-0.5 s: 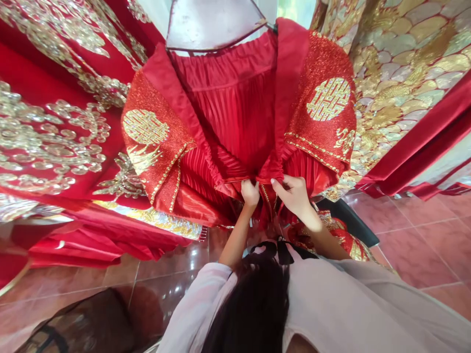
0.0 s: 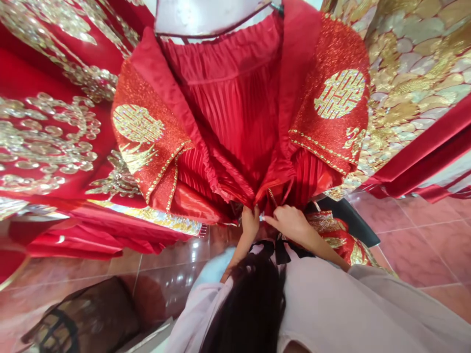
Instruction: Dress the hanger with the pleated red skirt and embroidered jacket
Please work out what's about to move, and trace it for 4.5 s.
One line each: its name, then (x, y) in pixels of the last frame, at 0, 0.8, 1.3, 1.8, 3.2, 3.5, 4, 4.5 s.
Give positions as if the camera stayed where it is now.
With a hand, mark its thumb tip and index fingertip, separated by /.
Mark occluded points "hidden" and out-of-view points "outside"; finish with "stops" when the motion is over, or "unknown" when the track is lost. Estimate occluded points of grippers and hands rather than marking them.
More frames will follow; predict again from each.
pleated red skirt: (243, 132) (240, 136) (239, 134) (241, 137) (241, 142) (243, 146) stops

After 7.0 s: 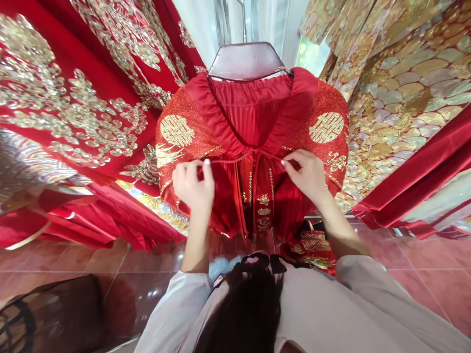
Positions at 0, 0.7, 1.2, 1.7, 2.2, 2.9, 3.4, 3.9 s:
left hand: (211, 162)/(206, 168) (243, 156)/(243, 152) (205, 111)/(191, 116) (218, 112)/(217, 112) (245, 128)/(246, 131) (228, 126)/(226, 129) (225, 126)/(220, 132) (209, 94)/(190, 103)
right hand: (285, 161)/(283, 162) (265, 149)/(262, 151) (294, 105)/(302, 105) (257, 128)/(253, 132) (252, 124)/(241, 118) (266, 120)/(265, 122) (268, 128)/(271, 125) (309, 91)/(305, 75)

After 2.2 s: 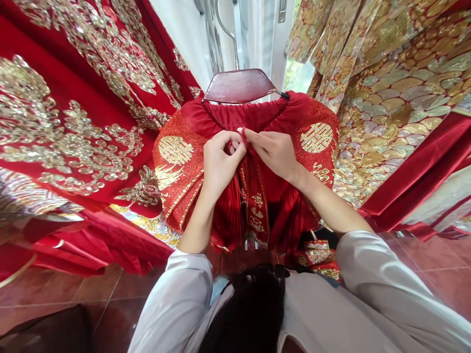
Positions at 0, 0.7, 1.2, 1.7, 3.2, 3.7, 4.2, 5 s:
pleated red skirt: (249, 178) (248, 177) (248, 174) (245, 172) (273, 182) stops
red and gold embroidered jacket: (318, 257) (318, 257) (318, 257) (318, 257) (328, 274) (328, 267) (268, 225) (191, 221)
left hand: (241, 145)/(243, 148) (225, 144)/(222, 147) (222, 145)/(217, 150) (205, 115)/(186, 124) unknown
right hand: (248, 141)/(237, 136) (261, 136)/(261, 138) (264, 145)/(266, 141) (300, 108)/(295, 94) (319, 237)/(317, 241) (317, 248)/(313, 244) (292, 189)/(276, 185) (141, 150)/(155, 121)

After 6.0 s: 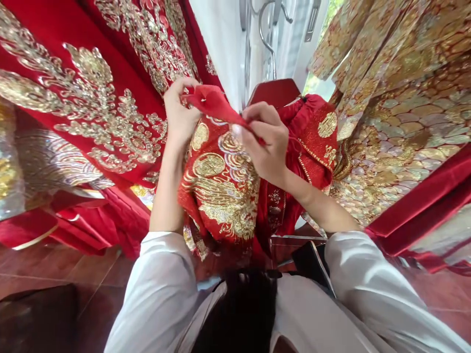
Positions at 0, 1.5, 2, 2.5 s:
right hand: (232, 123)/(241, 147) (281, 91)/(284, 97) unknown

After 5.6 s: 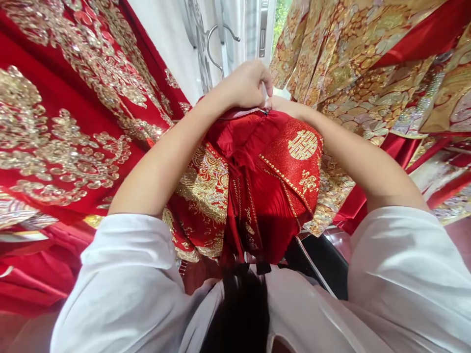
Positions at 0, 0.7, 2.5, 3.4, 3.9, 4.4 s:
red and gold embroidered jacket: hidden (203, 193) (231, 178) (230, 173) (242, 171) (240, 172)
wooden clip hanger: (235, 106) (222, 105) (228, 108) stops
left hand: (266, 108)/(271, 100) (268, 85)/(271, 81) (235, 191)/(232, 196) (181, 141)/(187, 142) (189, 148)/(180, 147) (195, 144)/(188, 140)

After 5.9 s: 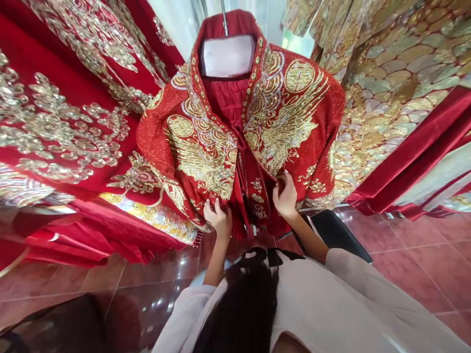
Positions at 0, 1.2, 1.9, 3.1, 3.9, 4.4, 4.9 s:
left hand: (228, 206)/(218, 200) (227, 226)/(230, 224) (248, 229)/(244, 229) (259, 219)/(251, 212) (256, 223)/(253, 220) stops
right hand: (277, 186)/(280, 173) (277, 220)/(279, 215) (268, 224)/(273, 216) (262, 223)/(265, 215) (259, 229)/(262, 237) (259, 220)/(262, 226) (255, 220)/(258, 224)

